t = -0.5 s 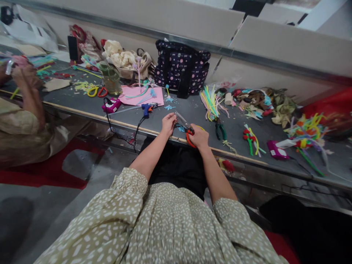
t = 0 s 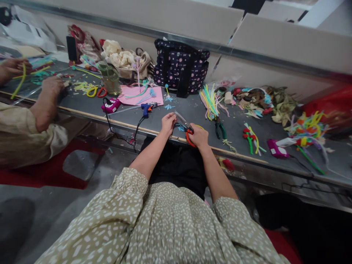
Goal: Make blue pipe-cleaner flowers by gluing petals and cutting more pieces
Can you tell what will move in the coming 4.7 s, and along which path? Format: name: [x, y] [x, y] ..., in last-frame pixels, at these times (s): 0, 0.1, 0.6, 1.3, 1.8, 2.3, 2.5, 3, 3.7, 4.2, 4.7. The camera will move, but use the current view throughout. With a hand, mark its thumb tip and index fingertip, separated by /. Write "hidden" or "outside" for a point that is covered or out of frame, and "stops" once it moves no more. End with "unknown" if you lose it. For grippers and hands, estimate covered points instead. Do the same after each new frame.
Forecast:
scissors with orange and yellow handles: [188, 128] [188, 128] [188, 129] [189, 128] [192, 125] [191, 124] [192, 125] [191, 129] [192, 136] stops
left hand: [178, 114]/[175, 114] [178, 115]/[175, 114] [178, 114]/[175, 114] [178, 114]/[176, 114] [178, 112]/[175, 112] [174, 114]/[173, 113] [177, 125]/[177, 122] [182, 116]/[180, 117] [183, 117]/[181, 116] [183, 117]/[180, 117] [180, 118]/[178, 117]
right hand: [189, 132]/[189, 126] [189, 132]/[189, 126] [189, 132]/[189, 128] [190, 129]/[191, 125] [192, 127]/[194, 123] [191, 127]/[192, 124] [192, 128]/[193, 125] [191, 131]/[192, 125] [193, 143]/[193, 133] [193, 144]/[192, 134] [191, 143]/[189, 137]

